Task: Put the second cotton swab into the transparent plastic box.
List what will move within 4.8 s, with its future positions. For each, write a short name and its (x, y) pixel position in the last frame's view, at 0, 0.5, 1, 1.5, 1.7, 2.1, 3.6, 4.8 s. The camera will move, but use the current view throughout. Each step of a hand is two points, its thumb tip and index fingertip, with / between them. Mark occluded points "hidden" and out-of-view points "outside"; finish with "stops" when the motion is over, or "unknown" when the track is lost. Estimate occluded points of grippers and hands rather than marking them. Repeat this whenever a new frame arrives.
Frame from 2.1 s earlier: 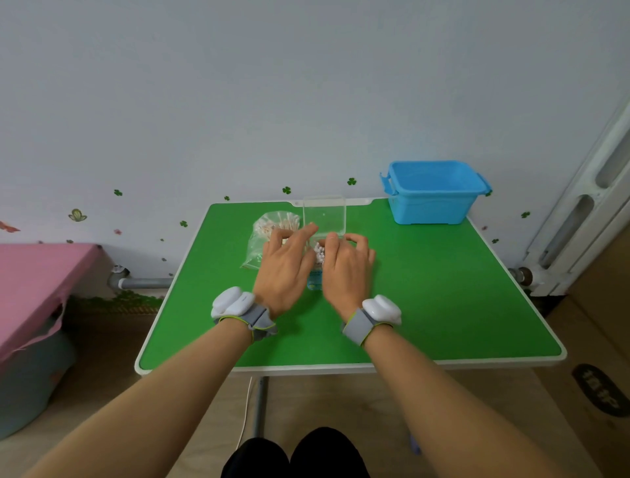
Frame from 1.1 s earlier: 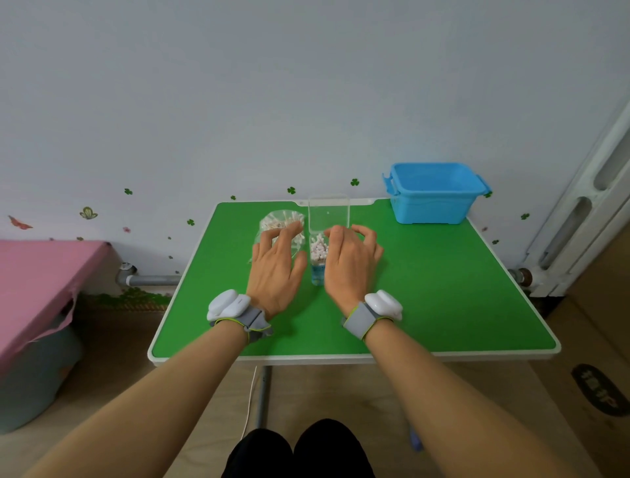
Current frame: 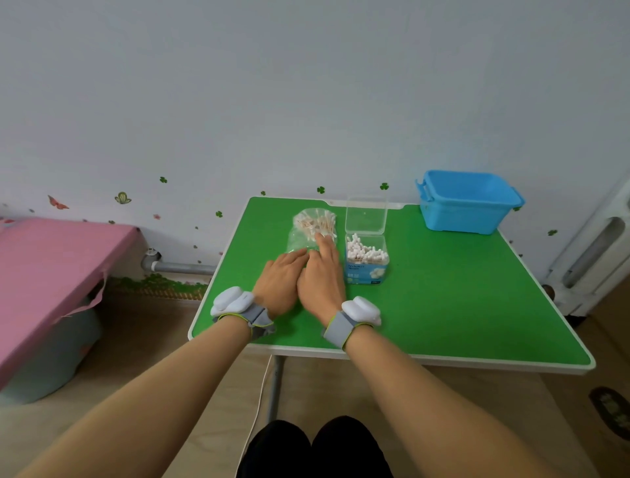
clear plastic bag of cotton swabs: (312, 231) (307, 234) (297, 247) (291, 248) (293, 246) (300, 245) (304, 246) (307, 239)
bunch of cotton swabs: hidden hidden hidden hidden hidden (298, 261) (300, 262) (286, 248)
left hand: (303, 275)/(313, 248) (301, 260)/(312, 244) (296, 257)/(293, 261) (298, 250)/(291, 268) (302, 251)/(301, 257) (286, 243)/(284, 259) (297, 259)/(288, 277) (285, 256)/(284, 272)
right hand: (313, 261)/(309, 250) (303, 258)/(304, 234) (307, 267)/(305, 259) (295, 250)/(291, 257) (294, 244)/(296, 254) (293, 254)/(293, 255) (291, 262)/(297, 258) (303, 250)/(296, 252)

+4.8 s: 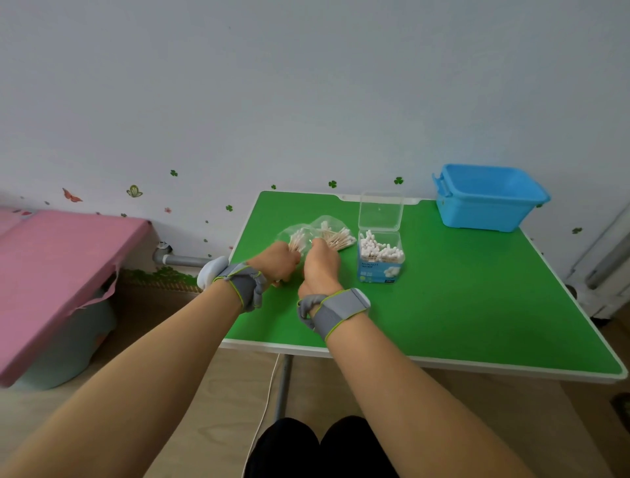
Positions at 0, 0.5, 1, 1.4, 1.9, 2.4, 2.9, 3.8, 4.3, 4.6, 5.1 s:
bunch of cotton swabs: (297, 244) (297, 253) (302, 269) (306, 281) (315, 284) (319, 288) (327, 287) (327, 288) (327, 283) (322, 260) (310, 265)
left hand: (296, 253)/(295, 269) (297, 269)/(295, 283) (302, 267)/(311, 282) (291, 242)/(287, 257) (304, 249)/(305, 251) (299, 246)/(305, 246) (303, 248)/(309, 250) (308, 269)/(313, 242) (316, 259)/(321, 256) (286, 243)/(305, 255) (277, 258)/(303, 256)
right hand: (314, 246)/(308, 248) (296, 245)/(292, 264) (292, 252)/(290, 261) (296, 261)/(304, 264) (294, 272)/(304, 278) (295, 279)/(305, 287) (305, 275)/(310, 283) (305, 278)/(293, 284) (306, 273)/(300, 276) (304, 243)/(303, 253) (293, 261)/(288, 259)

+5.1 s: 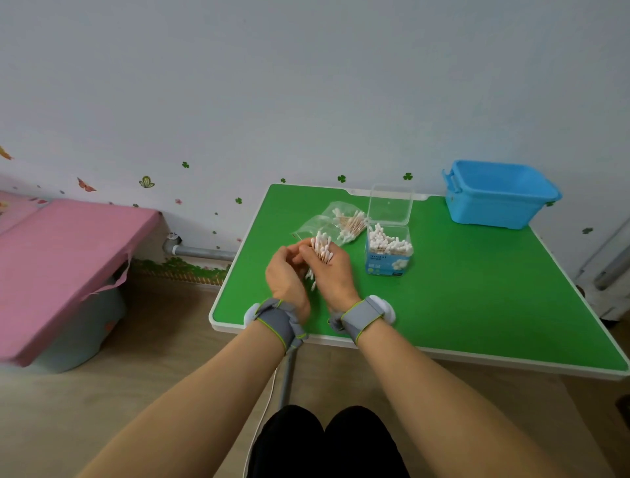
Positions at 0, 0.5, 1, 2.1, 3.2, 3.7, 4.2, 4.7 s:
left hand: (287, 249)/(313, 247) (291, 253)/(304, 252) (295, 246)/(316, 266) (323, 232)/(302, 255) (298, 234)/(300, 258) (293, 241)/(304, 260) (303, 244)/(317, 264) (307, 235)/(315, 259)
right hand: (303, 252)/(298, 250) (306, 245)/(305, 253) (304, 245)/(307, 245) (307, 258)/(313, 262) (298, 253)/(316, 259) (298, 250)/(313, 263) (320, 233)/(317, 246) (316, 225)/(310, 246)

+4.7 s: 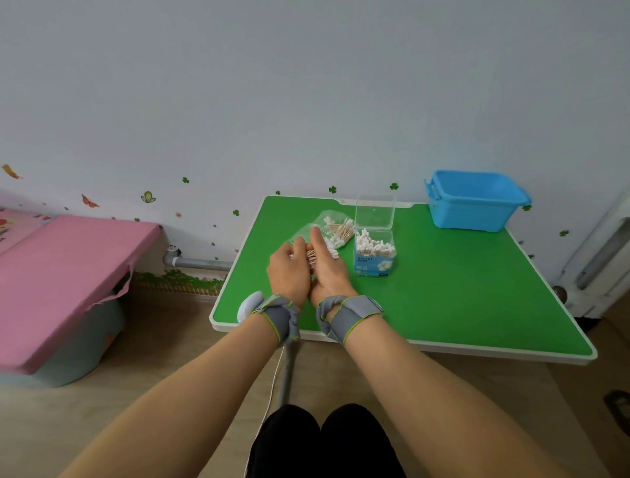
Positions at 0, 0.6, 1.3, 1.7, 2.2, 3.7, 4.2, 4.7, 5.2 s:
bunch of cotton swabs: (313, 257) (321, 257) (327, 249) (357, 230) (373, 218) (375, 231) (375, 237) stops
left hand: (299, 240)/(306, 262) (306, 232)/(308, 256) (320, 224)/(320, 244) (355, 211)/(352, 225) (369, 197)/(366, 211) (373, 211)/(367, 225) (373, 216)/(367, 226) (379, 215)/(370, 225) (377, 211)/(365, 223)
right hand: (307, 231)/(302, 250) (326, 241)/(327, 254) (335, 232)/(335, 248) (366, 212)/(362, 227) (406, 212)/(391, 219) (409, 223)/(392, 236) (408, 223)/(389, 231) (408, 218)/(382, 230) (406, 220)/(380, 235)

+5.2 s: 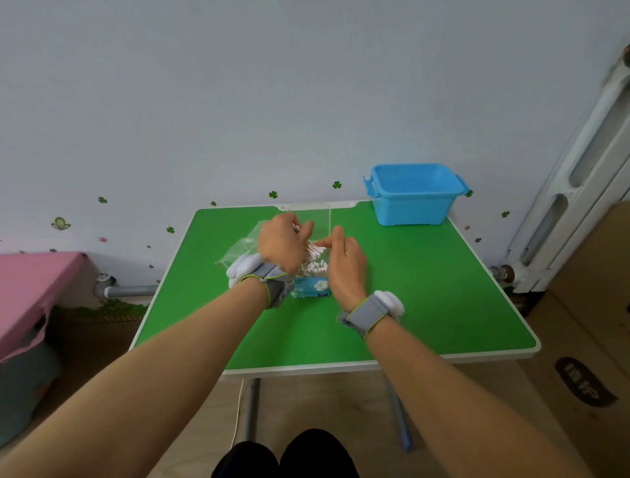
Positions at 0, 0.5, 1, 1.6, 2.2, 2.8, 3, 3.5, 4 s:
left hand: (309, 219)/(299, 233) (314, 219)/(298, 221) (300, 219)/(285, 223) (309, 229)/(304, 223) (316, 247)/(309, 233) (320, 276)/(308, 238) (319, 277)/(305, 236) (314, 277)/(301, 237) (314, 278)/(302, 240)
right hand: (340, 227)/(315, 246) (329, 239)/(315, 252) (331, 237)/(320, 254) (329, 237)/(317, 257) (331, 236)/(324, 258) (327, 231)/(328, 262) (325, 233)/(327, 265) (326, 235)/(326, 267) (318, 234)/(322, 266)

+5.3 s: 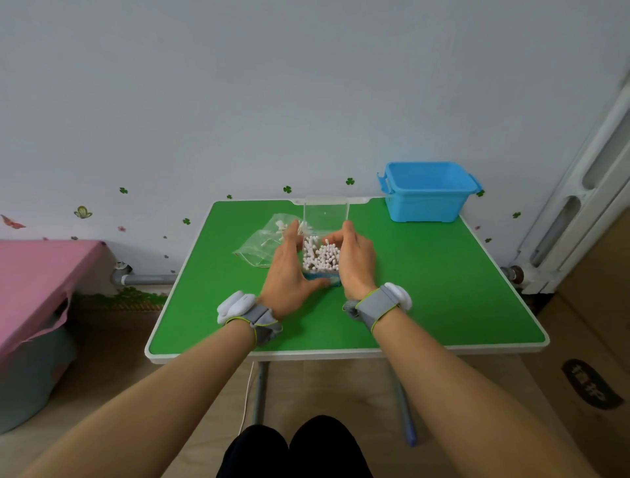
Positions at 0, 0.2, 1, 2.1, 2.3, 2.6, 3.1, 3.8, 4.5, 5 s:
left hand: (333, 280)/(294, 221) (325, 274)/(297, 219) (318, 276)/(331, 243) (304, 275)/(309, 251) (311, 277)/(316, 250) (303, 272)/(313, 242) (302, 268)/(308, 252) (308, 264)/(308, 249) stops
right hand: (348, 222)/(325, 243) (345, 223)/(330, 239) (344, 239)/(330, 236) (340, 238)/(322, 244) (336, 238)/(318, 242) (327, 248)/(325, 255) (325, 251)/(318, 244) (322, 256)/(320, 259) (324, 253)/(322, 259) (324, 252)/(320, 251)

